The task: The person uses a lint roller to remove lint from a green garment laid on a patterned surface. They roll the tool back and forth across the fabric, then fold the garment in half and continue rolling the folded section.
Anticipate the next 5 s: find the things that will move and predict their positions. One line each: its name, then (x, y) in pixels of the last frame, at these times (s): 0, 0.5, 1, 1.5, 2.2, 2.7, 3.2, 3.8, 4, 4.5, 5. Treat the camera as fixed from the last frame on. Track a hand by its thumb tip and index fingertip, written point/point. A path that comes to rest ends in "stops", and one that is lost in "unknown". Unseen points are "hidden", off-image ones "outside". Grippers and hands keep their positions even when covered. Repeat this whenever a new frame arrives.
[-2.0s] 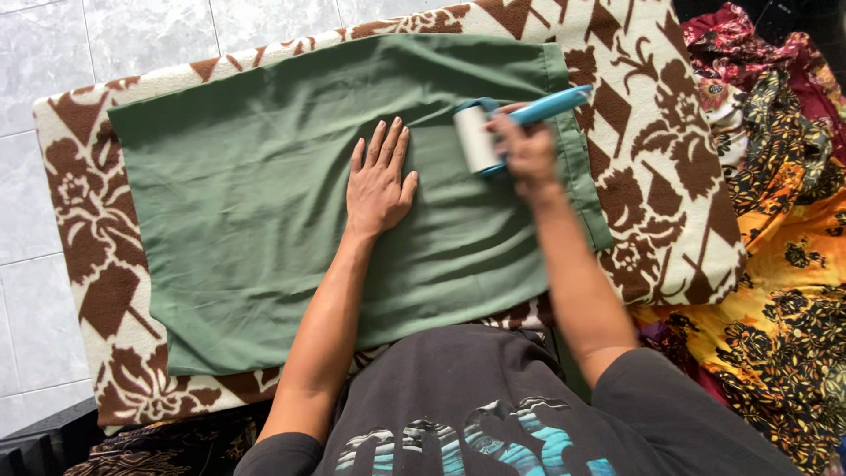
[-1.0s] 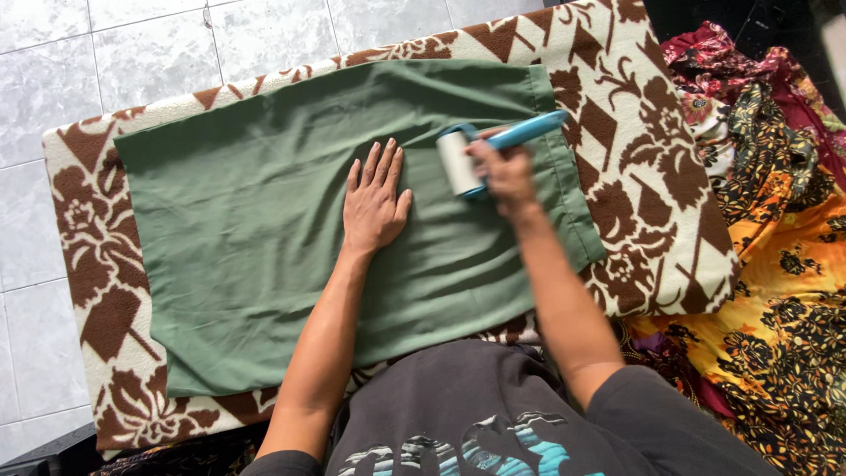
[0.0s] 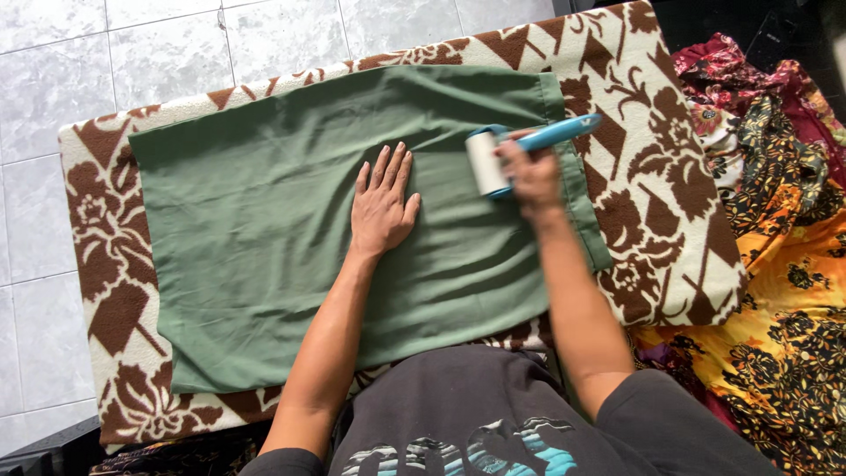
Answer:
blue lint roller: (520, 145) (579, 121) (532, 142) (578, 128) (622, 132) (462, 95) (578, 80) (447, 90) (452, 97) (601, 58) (443, 100)
left hand: (417, 197)/(407, 152) (417, 197)/(405, 153) (418, 198)/(407, 152) (417, 197)/(405, 153) (417, 196)/(405, 151) (396, 134)/(382, 95) (396, 135)/(391, 91) (392, 133)/(397, 105) stops
right hand: (504, 144)/(510, 139) (558, 116)/(561, 112) (521, 140)/(525, 135) (563, 114)/(563, 114) (606, 124)/(611, 118) (451, 85)/(453, 81) (562, 76)/(567, 68) (430, 84)/(432, 78) (435, 91)/(438, 85) (576, 56)/(579, 48) (422, 100)/(427, 94)

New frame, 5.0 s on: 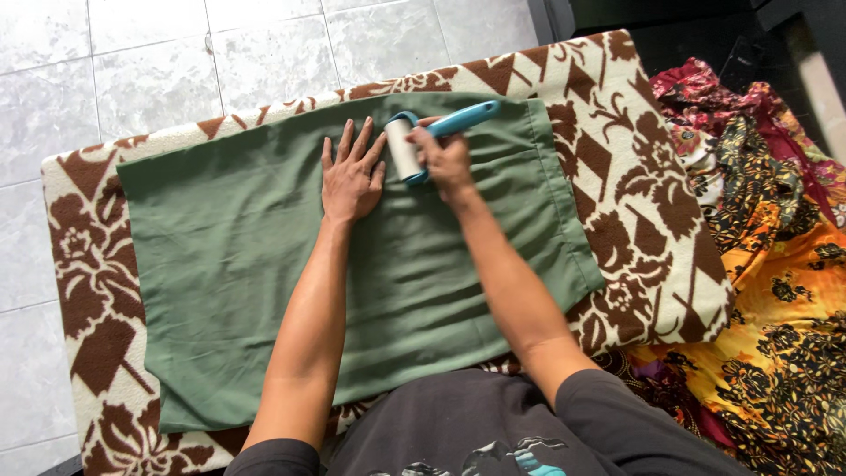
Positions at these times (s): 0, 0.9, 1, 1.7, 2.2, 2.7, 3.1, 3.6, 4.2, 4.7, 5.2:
blue lint roller: (434, 131) (429, 131) (430, 132) (540, 95) (483, 121) (561, 92) (436, 131) (609, 90) (464, 125) (593, 86) (446, 129)
right hand: (413, 131)/(418, 124) (409, 128)/(412, 122) (412, 130)/(415, 124) (520, 92)/(522, 90) (469, 119)/(472, 115) (541, 87)/(546, 85) (421, 127)/(425, 120) (583, 88)/(587, 82) (448, 124)/(450, 120) (566, 82)/(571, 80) (430, 126)/(434, 119)

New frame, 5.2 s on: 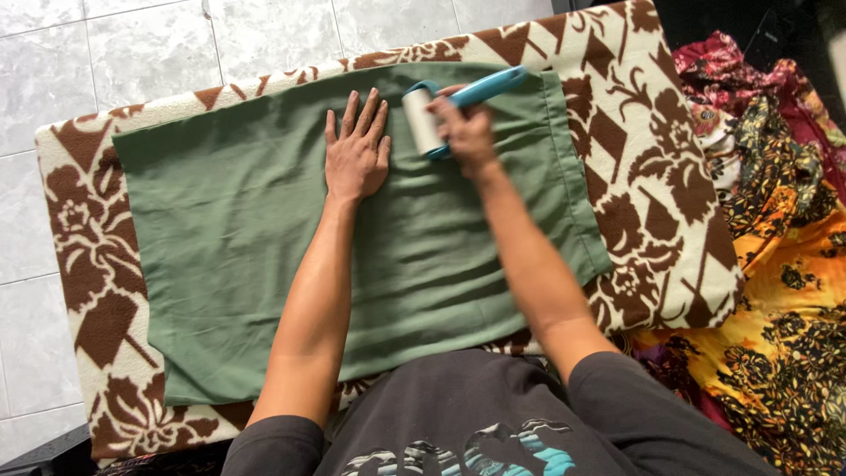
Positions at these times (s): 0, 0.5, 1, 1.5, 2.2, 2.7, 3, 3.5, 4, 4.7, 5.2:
blue lint roller: (453, 103) (637, 55) (436, 110) (633, 67) (476, 97) (616, 69) (445, 97) (567, 80) (524, 80) (622, 71) (447, 86)
right hand: (437, 100)/(441, 92) (615, 44)/(618, 40) (415, 107)/(418, 99) (602, 66)/(606, 59) (462, 92)/(464, 86) (594, 62)/(599, 55) (425, 94)/(428, 88) (554, 73)/(560, 66) (512, 71)/(514, 69) (600, 64)/(602, 62) (434, 75)/(433, 71)

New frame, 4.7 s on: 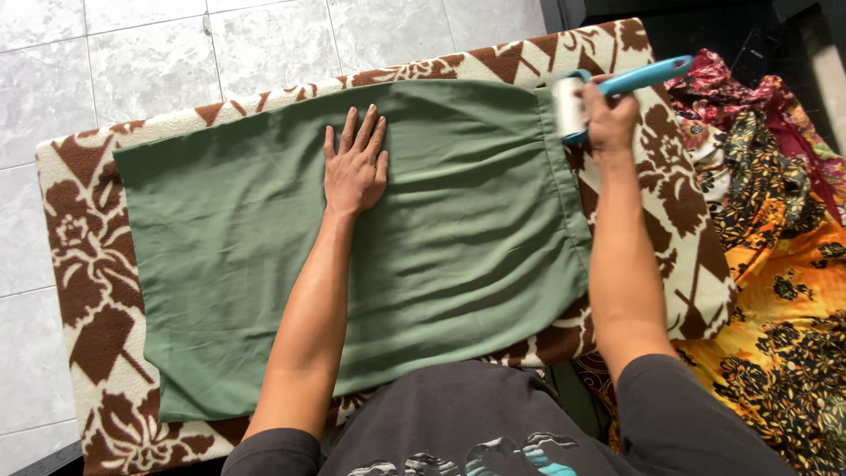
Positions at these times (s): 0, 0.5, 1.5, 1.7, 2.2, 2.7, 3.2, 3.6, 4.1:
blue lint roller: (609, 89) (441, 102) (458, 98) (434, 111) (607, 92) (434, 118) (642, 114) (644, 168) (644, 160)
left hand: (384, 156)/(382, 118) (383, 155)/(380, 118) (384, 154)/(380, 117) (384, 155)/(380, 117) (384, 156)/(381, 119) (384, 156)/(380, 118) (386, 161)/(380, 125) (377, 260)/(363, 237) (261, 428)/(239, 389)
right hand: (588, 82)/(590, 79) (429, 93)/(428, 89) (444, 88)/(444, 85) (418, 105)/(418, 100) (586, 83)/(589, 79) (417, 114)/(419, 109) (654, 99)/(642, 101) (669, 163)/(655, 172) (558, 327)/(542, 298)

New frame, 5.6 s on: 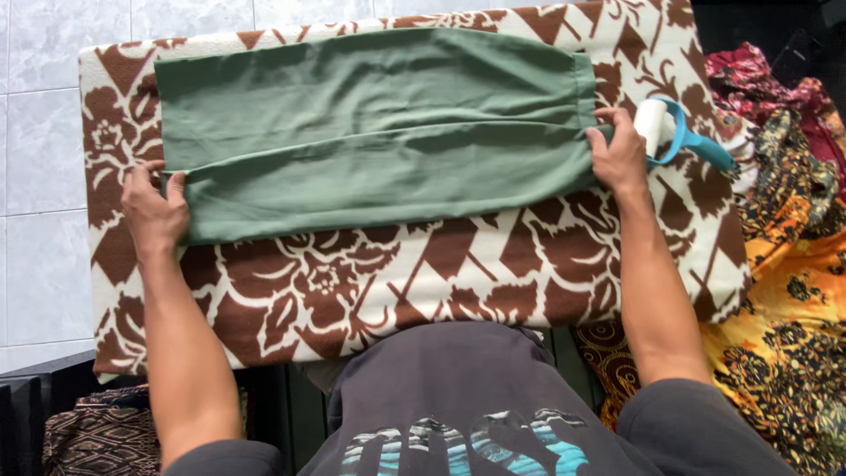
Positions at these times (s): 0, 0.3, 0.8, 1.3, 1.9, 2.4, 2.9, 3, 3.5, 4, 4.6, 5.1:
left hand: (176, 176)/(160, 167) (158, 179)/(143, 170) (172, 181)/(139, 170) (175, 176)/(140, 164) (193, 180)/(155, 171) (168, 189)/(142, 175) (304, 192)/(288, 156) (307, 195)/(281, 151) (308, 199)/(273, 150) (391, 191)/(373, 146) (251, 194)/(193, 180) (442, 188)/(428, 140)
right hand: (590, 129)/(602, 112) (592, 124)/(605, 106) (584, 129)/(600, 107) (586, 133)/(594, 133) (584, 130)/(608, 119) (487, 158)/(509, 118) (323, 190)/(322, 146) (313, 196)/(320, 151) (531, 153)/(575, 123) (425, 169)/(448, 127) (538, 154)/(558, 124) (705, 169)/(737, 126)

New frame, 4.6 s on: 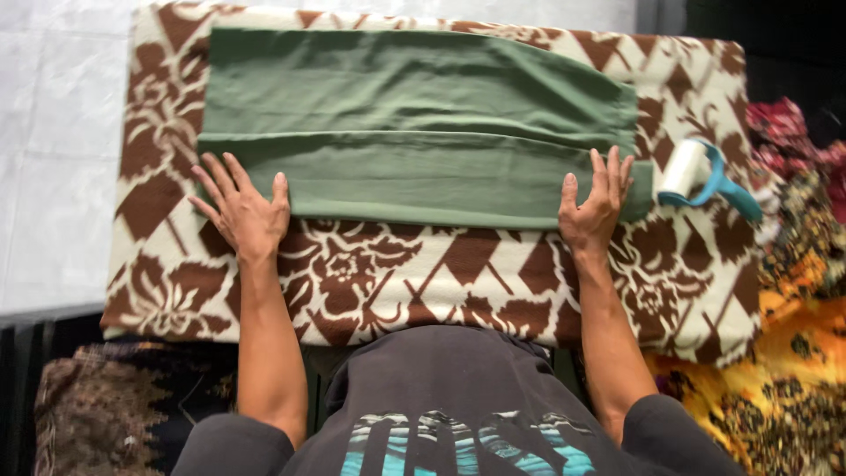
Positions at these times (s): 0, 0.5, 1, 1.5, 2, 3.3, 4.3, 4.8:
blue lint roller: (703, 178) (703, 178) (721, 182) (569, 156) (244, 188) (340, 190) (292, 189) (381, 194)
left hand: (282, 174)/(226, 151) (470, 196)/(464, 147) (337, 170)/(302, 133) (227, 186)/(201, 150) (199, 205)/(188, 173) (199, 209)/(200, 194) (196, 209)/(199, 194) (190, 208)/(194, 190)
right hand: (570, 177)/(595, 150) (732, 217)/(771, 180) (752, 216)/(755, 193) (593, 183)/(605, 168) (267, 201)/(259, 179) (356, 198)/(358, 188) (305, 196)/(312, 183) (401, 203)/(404, 197)

